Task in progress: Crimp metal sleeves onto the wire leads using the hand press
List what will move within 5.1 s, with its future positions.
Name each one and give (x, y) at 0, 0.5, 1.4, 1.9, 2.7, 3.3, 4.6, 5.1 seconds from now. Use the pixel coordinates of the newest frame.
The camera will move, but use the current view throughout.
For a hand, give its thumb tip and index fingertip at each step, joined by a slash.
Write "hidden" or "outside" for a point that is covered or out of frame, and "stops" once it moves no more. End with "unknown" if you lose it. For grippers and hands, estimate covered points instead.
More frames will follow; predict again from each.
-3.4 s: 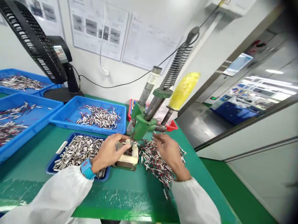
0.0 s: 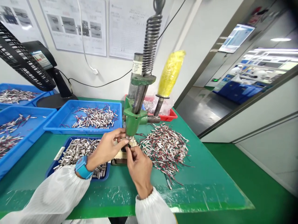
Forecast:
wire lead with white tip: (128, 143) (125, 142) (120, 132) hidden hidden hidden hidden hidden
wire lead with white tip: hidden hidden hidden (137, 166) (124, 145) (126, 144) (125, 142) (112, 135)
small metal sleeve: hidden hidden hidden hidden (118, 140) (122, 136) hidden hidden
left hand: (128, 140)/(130, 136) (125, 141)/(125, 136) (118, 133)/(121, 131) (105, 148)/(107, 148) (117, 140)/(114, 136) (120, 136)/(125, 132) (125, 141)/(126, 137) (115, 135)/(118, 135)
right hand: (128, 148)/(130, 154) (164, 82)/(177, 72) (146, 170)/(142, 172) (139, 161)/(137, 160) (126, 142)/(133, 136) (125, 142)/(130, 140) unknown

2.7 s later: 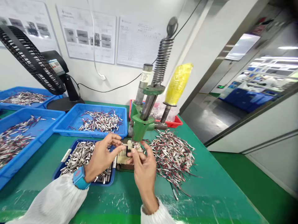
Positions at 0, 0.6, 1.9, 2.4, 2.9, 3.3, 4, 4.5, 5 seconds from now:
wire lead with white tip: (131, 150) (132, 150) (131, 147) (120, 139) (110, 134) (109, 132) hidden hidden hidden
wire lead with white tip: hidden hidden hidden hidden (150, 144) (149, 147) (139, 154) (133, 147) (132, 152)
small metal sleeve: hidden hidden hidden hidden hidden hidden hidden (118, 143) (123, 140)
left hand: (124, 145)/(121, 140) (127, 142)/(131, 137) (132, 146)/(132, 142) (123, 140)/(125, 140) (108, 132)/(113, 129) (109, 129)/(113, 127) (113, 152)/(113, 151) (118, 143)/(117, 143) (122, 141)/(124, 139)

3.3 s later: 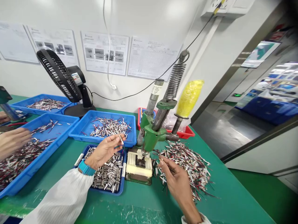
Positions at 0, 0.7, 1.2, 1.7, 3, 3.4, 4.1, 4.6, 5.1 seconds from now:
press lever with yellow handle: (189, 98) (189, 98) (189, 98) (189, 98) (197, 101) (192, 99) stops
wire lead with white tip: (159, 158) (149, 164) (144, 156) (142, 162) (141, 153) (146, 156) hidden hidden hidden
wire lead with white tip: hidden hidden hidden hidden hidden hidden (138, 177) (145, 157) (142, 159)
small metal sleeve: hidden hidden (128, 150) (134, 148) hidden hidden hidden hidden hidden
left hand: (121, 136)/(124, 135) (122, 159)/(123, 159) (128, 151)/(128, 151) (133, 150)/(135, 147) (140, 155)/(141, 150) (146, 156)/(145, 155) (121, 155)/(123, 156) (121, 156)/(119, 157) (129, 152)/(131, 150)
right hand: (160, 161)/(158, 157) (150, 164)/(148, 163) (144, 155)/(144, 167) (142, 158)/(143, 171) (215, 78)/(209, 79) (157, 170)/(158, 162) (144, 180)/(141, 180) (146, 161)/(144, 164) (143, 158)/(144, 170)

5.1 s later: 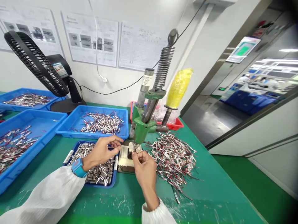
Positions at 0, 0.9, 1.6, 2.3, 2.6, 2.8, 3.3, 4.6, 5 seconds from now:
press lever with yellow handle: (179, 88) (179, 88) (201, 97) (178, 88) stops
wire lead with white tip: (133, 151) (135, 150) (133, 146) (126, 136) hidden hidden hidden hidden hidden
wire lead with white tip: hidden hidden hidden hidden hidden (157, 137) (136, 150) stops
small metal sleeve: (121, 146) (134, 145) hidden hidden hidden hidden hidden hidden hidden
small metal sleeve: hidden hidden hidden hidden hidden hidden (116, 145) (132, 143) (133, 145)
left hand: (120, 146)/(122, 144) (137, 146)/(137, 137) (132, 149)/(132, 144) (126, 138)/(127, 137) (107, 133)/(108, 133) (112, 148)/(114, 147) (116, 145)/(116, 145) (132, 143)/(130, 135) (133, 145)/(132, 136)
right hand: (134, 151)/(135, 162) (135, 152)/(136, 161) (203, 58)/(200, 60) (152, 145)/(150, 146) (152, 142)/(150, 144) (158, 139)/(155, 140) (139, 156)/(136, 153) (134, 152)/(134, 162) (134, 153)/(134, 162)

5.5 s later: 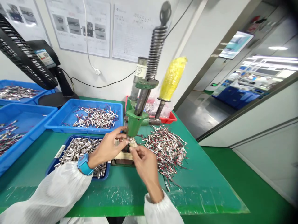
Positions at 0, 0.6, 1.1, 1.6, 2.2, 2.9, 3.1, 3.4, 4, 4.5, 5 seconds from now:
press lever with yellow handle: (172, 79) (201, 116) (173, 81) (173, 81) (173, 81) (173, 81) (173, 81) (173, 81) (173, 81) (173, 81) (197, 91)
wire lead with white tip: (129, 143) (128, 144) (117, 129) hidden hidden hidden hidden hidden hidden hidden hidden
wire lead with white tip: hidden hidden hidden hidden (142, 143) (126, 153) (128, 146) (128, 146) (128, 144) (131, 144) (126, 141)
small metal sleeve: hidden hidden hidden hidden (113, 140) (118, 139) (119, 139) (120, 139) (126, 138) (128, 140) hidden
left hand: (128, 141)/(131, 128) (125, 143)/(126, 138) (119, 134)/(121, 132) (104, 143)/(106, 146) (114, 140)/(111, 140) (118, 137)/(119, 132) (118, 137)/(119, 133) (119, 137)/(120, 133) (128, 138)/(128, 131) (128, 141)/(131, 135) (126, 143)/(126, 137)
right hand: (133, 147)/(133, 154) (189, 90)/(190, 85) (145, 139)/(144, 141) (145, 140)/(143, 142) (141, 144)/(141, 143) (128, 145)/(125, 151) (127, 146)/(127, 155) (127, 146)/(128, 158) (127, 146)/(128, 158) (134, 151)/(136, 152) (208, 41)/(172, 51)

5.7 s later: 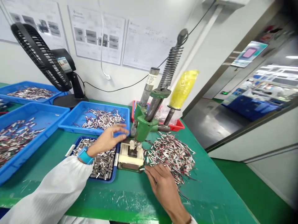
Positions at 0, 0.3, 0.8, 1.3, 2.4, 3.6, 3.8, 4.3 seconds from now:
wire lead with white tip: (143, 168) (150, 163) (135, 150) (133, 148) (135, 148) (135, 147) (137, 146) hidden
left hand: (127, 136)/(128, 133) (114, 143)/(116, 142) (113, 148)/(114, 148) (113, 144)/(113, 149) (135, 142)/(136, 138) (135, 146)/(135, 142) (138, 149)/(138, 151) (110, 142)/(112, 144)
right hand: (148, 170)/(144, 169) (154, 166)/(152, 165) (135, 148)/(133, 157) (133, 149)/(135, 162) (134, 150)/(134, 161) (197, 121)/(199, 110) (156, 144)/(153, 142) (153, 141)/(151, 141)

